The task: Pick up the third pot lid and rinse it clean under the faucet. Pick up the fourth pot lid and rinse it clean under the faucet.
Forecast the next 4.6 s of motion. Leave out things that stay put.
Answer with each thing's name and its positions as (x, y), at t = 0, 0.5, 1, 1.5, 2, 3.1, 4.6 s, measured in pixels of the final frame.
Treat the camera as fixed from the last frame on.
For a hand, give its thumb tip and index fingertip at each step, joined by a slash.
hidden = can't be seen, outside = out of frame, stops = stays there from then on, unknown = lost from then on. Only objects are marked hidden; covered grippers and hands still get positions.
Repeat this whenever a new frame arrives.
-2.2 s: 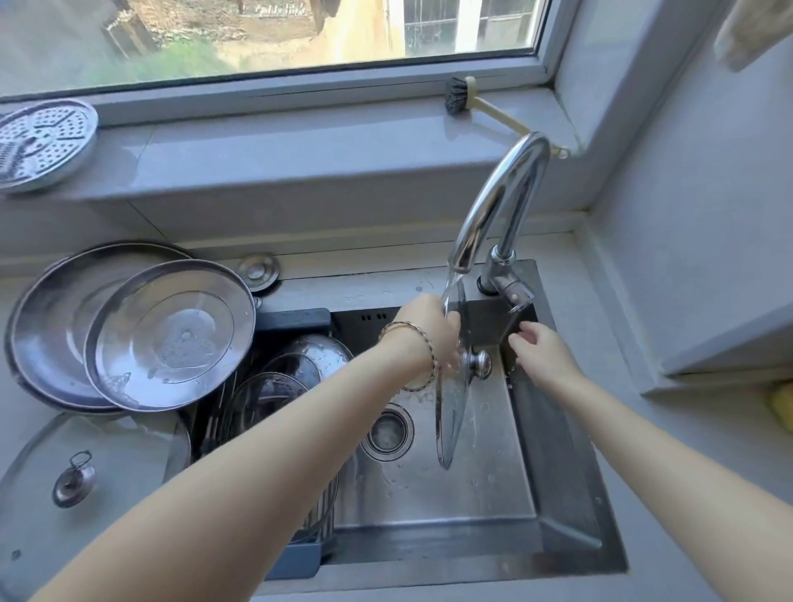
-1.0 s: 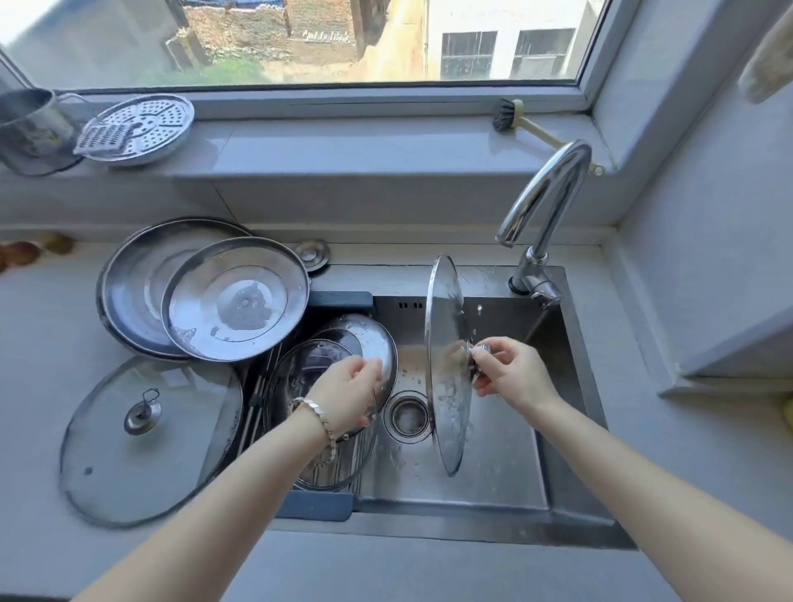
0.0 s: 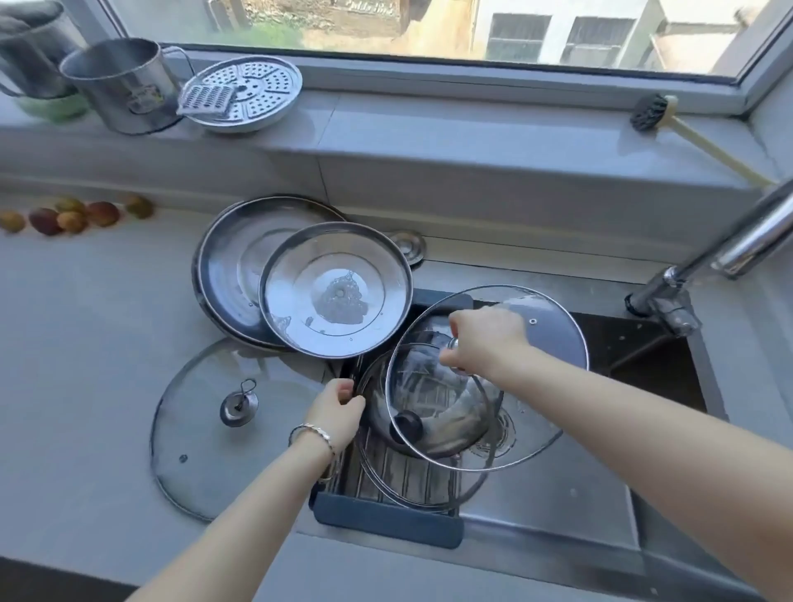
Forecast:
glass pot lid with round steel knob: (486, 377) (440, 376) stops
large glass pot lid with wire loop handle: (245, 428) (245, 428) (245, 428) (245, 428) (250, 421) (357, 393) (611, 372)
chrome faucet lever: (657, 340) (657, 340) (657, 340) (657, 340) (657, 340) (657, 340) (679, 333)
left hand: (358, 396)/(352, 380) (341, 374)/(336, 360) (260, 413)/(249, 397) (202, 484)/(178, 500) (190, 477)/(180, 484) (204, 412)/(273, 416) (537, 297)/(564, 339)
right hand: (445, 341)/(454, 329) (397, 350)/(415, 344) (390, 355)/(394, 345) (377, 422)/(374, 423) (319, 449)/(322, 450) (467, 453)/(444, 415) (682, 335)/(669, 348)

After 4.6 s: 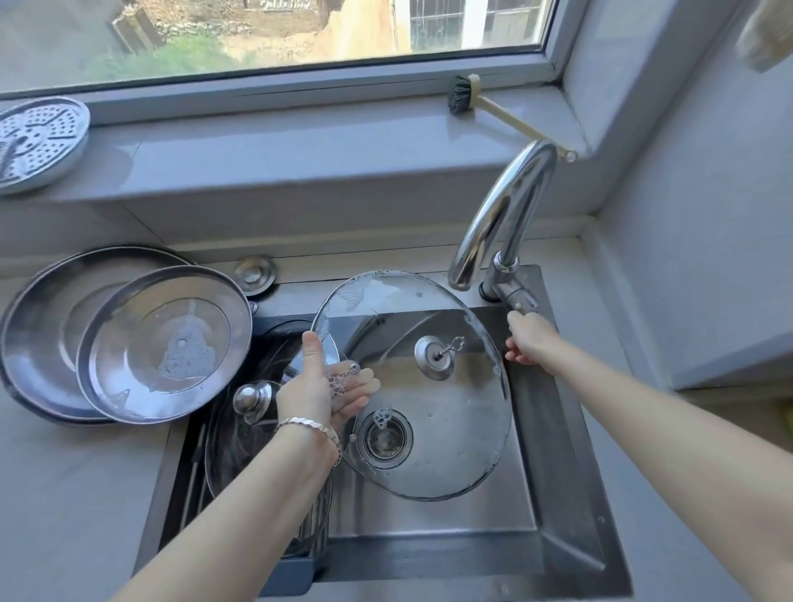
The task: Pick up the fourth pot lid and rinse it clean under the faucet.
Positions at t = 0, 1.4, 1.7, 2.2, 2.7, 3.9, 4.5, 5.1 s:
large glass pot lid with wire loop handle: (411, 385) (428, 415) (430, 410) (425, 382) (418, 367) (383, 372) (407, 404) (441, 433)
left hand: (310, 326)/(353, 363) (357, 337)/(384, 394) (359, 339)/(390, 390) (332, 319)/(375, 364) (311, 321)/(356, 349) (271, 338)/(318, 372) (306, 362)/(345, 400) (328, 376)/(363, 411)
right hand: (514, 319)/(506, 334) (376, 350)/(394, 294) (458, 307)/(476, 306) (375, 330)/(392, 276) (336, 382)/(333, 335) (439, 361)/(451, 316) (420, 359)/(419, 345) (505, 371)/(526, 382)

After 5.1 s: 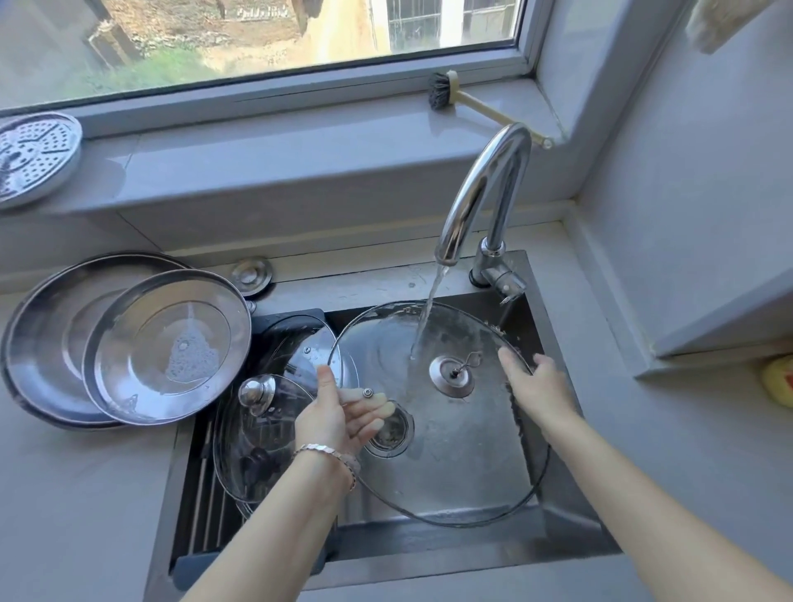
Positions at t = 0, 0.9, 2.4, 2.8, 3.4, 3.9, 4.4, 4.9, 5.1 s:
large glass pot lid with wire loop handle: (439, 410) (416, 390) (457, 421) (452, 410) (430, 365) (408, 361) (396, 355) (429, 370) (460, 392)
left hand: (328, 361)/(364, 392) (432, 354)/(432, 386) (365, 376)/(391, 393) (361, 373)/(384, 384) (336, 361)/(363, 364) (328, 372)/(345, 368) (322, 376)/(335, 368) (347, 377)/(361, 375) (368, 389)/(387, 391)
right hand: (496, 348)/(517, 359) (429, 430)/(437, 406) (364, 350)/(388, 299) (376, 355)/(396, 301) (389, 418)/(373, 363) (421, 407)/(420, 344) (439, 356)/(455, 306) (533, 328)/(540, 323) (541, 331)/(532, 339)

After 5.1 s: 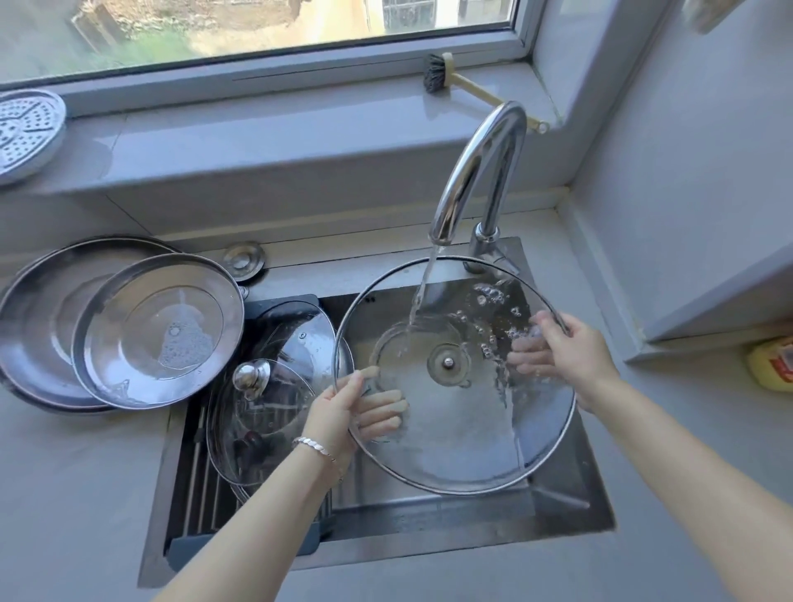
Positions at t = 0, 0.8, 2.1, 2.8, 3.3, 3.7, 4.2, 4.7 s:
large glass pot lid with wire loop handle: (454, 374) (441, 361) (444, 365) (446, 361) (497, 367) (397, 307) (411, 383) (437, 329)
left hand: (363, 371)/(381, 373) (325, 322)/(352, 354) (467, 378)/(459, 370) (344, 360)/(362, 380) (372, 370)/(394, 390) (289, 279)/(296, 313) (369, 290)/(369, 314) (436, 269)/(433, 289)
right hand: (534, 314)/(526, 322) (538, 325)/(527, 340) (481, 321)/(483, 336) (542, 290)/(532, 315) (569, 260)/(555, 283) (507, 300)/(489, 309) (463, 402)/(459, 409) (512, 328)/(503, 325)

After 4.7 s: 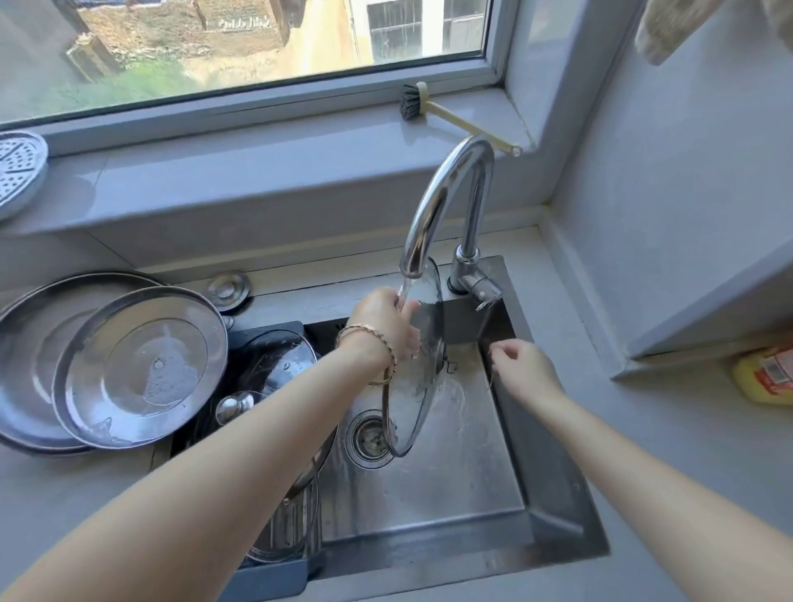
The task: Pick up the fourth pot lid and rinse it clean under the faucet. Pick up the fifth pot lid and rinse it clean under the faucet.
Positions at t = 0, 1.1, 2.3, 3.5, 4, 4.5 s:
large glass pot lid with wire loop handle: (416, 357) (371, 427) (331, 466) (251, 455) (246, 453) (242, 453)
smaller stainless steel pot lid: (141, 366) (141, 366) (141, 366) (141, 366) (141, 366) (126, 342)
left hand: (413, 297)/(410, 318) (335, 351)/(319, 385) (207, 529)/(201, 487) (182, 473)/(187, 464) (153, 461)/(157, 456) (98, 427)/(103, 406)
right hand: (496, 350)/(488, 346) (405, 397)/(410, 440) (329, 439)/(335, 485) (198, 437)/(222, 445) (194, 444)/(226, 453) (227, 400)/(243, 415)

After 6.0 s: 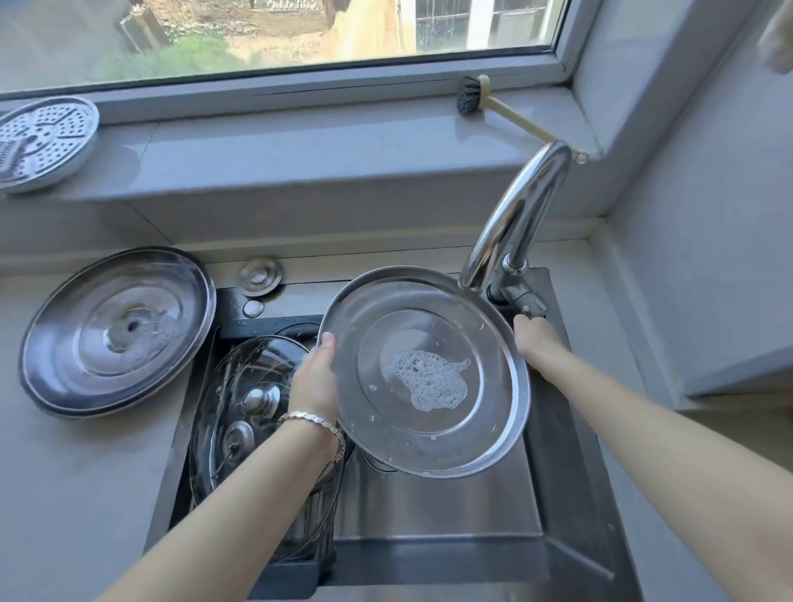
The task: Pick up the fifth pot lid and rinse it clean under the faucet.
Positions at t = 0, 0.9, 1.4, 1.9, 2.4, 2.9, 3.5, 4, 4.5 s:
smaller stainless steel pot lid: (424, 371) (452, 390) (453, 396) (413, 410) (407, 421) (475, 431) (477, 425) (440, 404) (414, 372)
chrome faucet lever: (529, 318) (528, 334) stops
left hand: (334, 325)/(338, 337) (347, 349)/(359, 344) (343, 354)/(366, 356) (348, 364)/(356, 366) (373, 364)/(382, 347) (369, 370)/(380, 414) (361, 370)/(373, 410) (341, 346)/(350, 392) (400, 297)/(379, 304)
right hand: (524, 320)/(515, 339) (389, 399)/(399, 334) (394, 376)/(407, 317) (464, 411)/(460, 371) (487, 442)/(481, 442) (373, 384)/(396, 335) (378, 420)/(368, 358) (446, 350)/(461, 309) (473, 413)/(470, 417)

